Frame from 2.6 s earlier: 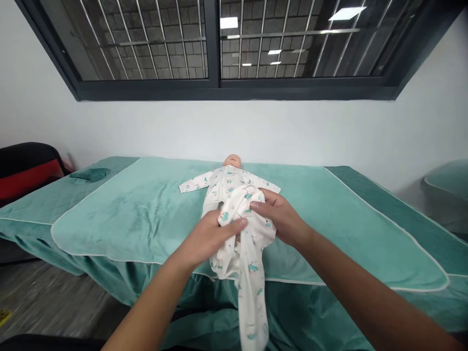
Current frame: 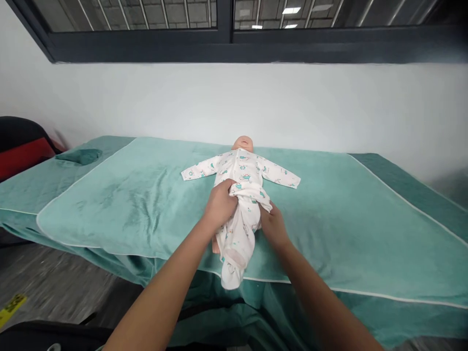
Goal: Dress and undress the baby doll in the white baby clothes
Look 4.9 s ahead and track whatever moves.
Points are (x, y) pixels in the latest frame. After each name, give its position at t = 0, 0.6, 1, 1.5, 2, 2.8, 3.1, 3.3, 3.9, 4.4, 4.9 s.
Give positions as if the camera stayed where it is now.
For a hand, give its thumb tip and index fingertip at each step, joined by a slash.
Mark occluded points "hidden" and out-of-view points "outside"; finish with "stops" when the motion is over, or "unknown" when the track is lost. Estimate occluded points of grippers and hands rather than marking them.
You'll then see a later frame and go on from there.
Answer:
white patterned baby pants: (240, 226) (236, 220) (230, 221) (226, 220) (229, 217) (223, 257) (220, 257) (221, 253) (222, 237) (221, 222) (222, 228)
left hand: (233, 199)/(241, 191) (228, 199)/(224, 193) (229, 192)/(226, 193) (216, 187)/(221, 191) (224, 194)/(229, 196) (206, 257)/(206, 253) (197, 259)/(198, 256) (197, 250)/(203, 249) (201, 209)/(202, 219) (212, 180)/(210, 192) (225, 200)/(226, 188)
right hand: (256, 202)/(253, 196) (261, 202)/(257, 191) (224, 197)/(227, 198) (223, 202)/(225, 194) (230, 200)/(225, 192) (219, 233)/(224, 233) (216, 236)/(223, 235) (216, 231)/(220, 230) (216, 212)/(222, 215) (223, 198)/(227, 203) (235, 196)/(241, 189)

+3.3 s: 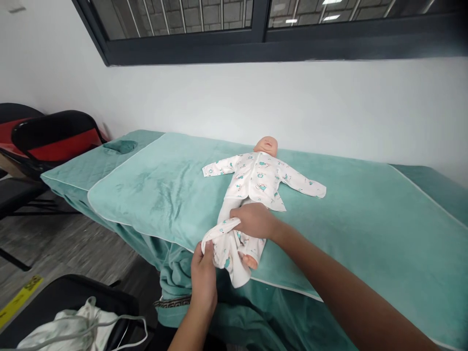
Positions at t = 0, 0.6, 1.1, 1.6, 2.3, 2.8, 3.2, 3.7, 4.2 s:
white patterned baby pants: (234, 248) (237, 232) (237, 218) (238, 224) (238, 224) (238, 226) (237, 223) (242, 212) (248, 207)
baby doll: (254, 182) (254, 182) (254, 182) (254, 182) (254, 182) (254, 182) (254, 182) (254, 182) (257, 173)
left hand: (214, 240)/(217, 241) (220, 203)/(219, 213) (232, 177)/(229, 188) (243, 197)/(244, 186) (204, 180)/(205, 174) (225, 201)/(228, 202) (228, 199)/(225, 199) (239, 174)/(235, 177) (242, 163)/(240, 169)
right hand: (232, 225)/(235, 225) (234, 208)/(239, 211) (241, 195)/(245, 201) (253, 195)/(259, 189) (321, 207)/(327, 205) (262, 219)/(265, 216) (261, 217)/(261, 218) (273, 186)/(271, 185) (271, 162)/(273, 167)

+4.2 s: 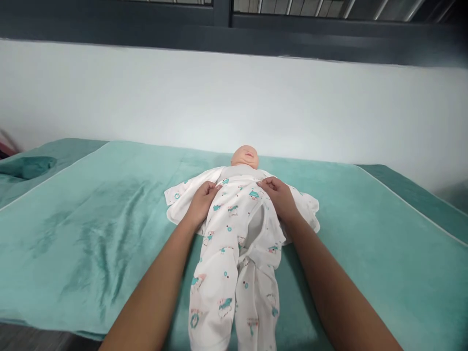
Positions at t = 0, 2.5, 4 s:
left hand: (221, 184)/(218, 192) (222, 196)/(221, 194) (217, 188)/(217, 189)
right hand: (258, 181)/(261, 186) (269, 193)/(271, 190) (259, 174)/(260, 176)

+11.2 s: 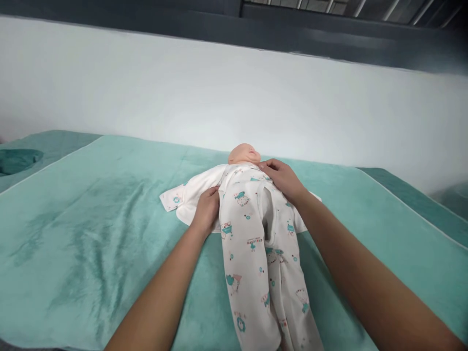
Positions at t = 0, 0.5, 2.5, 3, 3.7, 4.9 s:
white patterned baby pants: (262, 246) (257, 245) (251, 248) (249, 249) (253, 249) (253, 245)
baby doll: (249, 191) (249, 191) (249, 189) (245, 187) (250, 188) (250, 204)
white patterned baby shirt: (239, 185) (239, 185) (246, 183) (243, 181) (248, 184) (251, 200)
right hand: (259, 166)/(258, 170) (265, 169)/(266, 174) (266, 204)/(256, 200) (263, 198)/(259, 193) (267, 196)/(260, 196) (294, 253)/(283, 255)

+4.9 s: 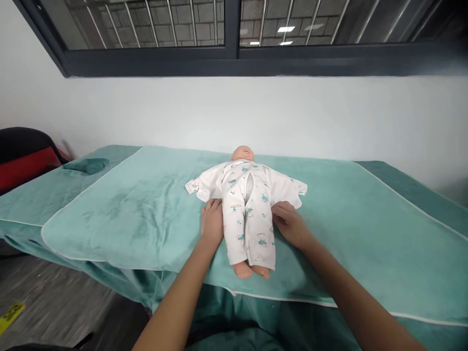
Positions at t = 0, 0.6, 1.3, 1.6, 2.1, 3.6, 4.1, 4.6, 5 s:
left hand: (225, 212)/(228, 205) (225, 250)/(229, 241) (230, 273)/(231, 258) (228, 272)/(231, 261) (232, 277)/(233, 258) (223, 209)/(228, 202) (233, 204)/(235, 196) unknown
right hand: (277, 217)/(269, 219) (259, 279)/(244, 263) (242, 261)/(239, 264) (244, 275)/(237, 272) (277, 274)/(267, 258) (268, 215)/(264, 214) (265, 214)/(263, 219) (266, 215)/(263, 219) (279, 227)/(270, 228)

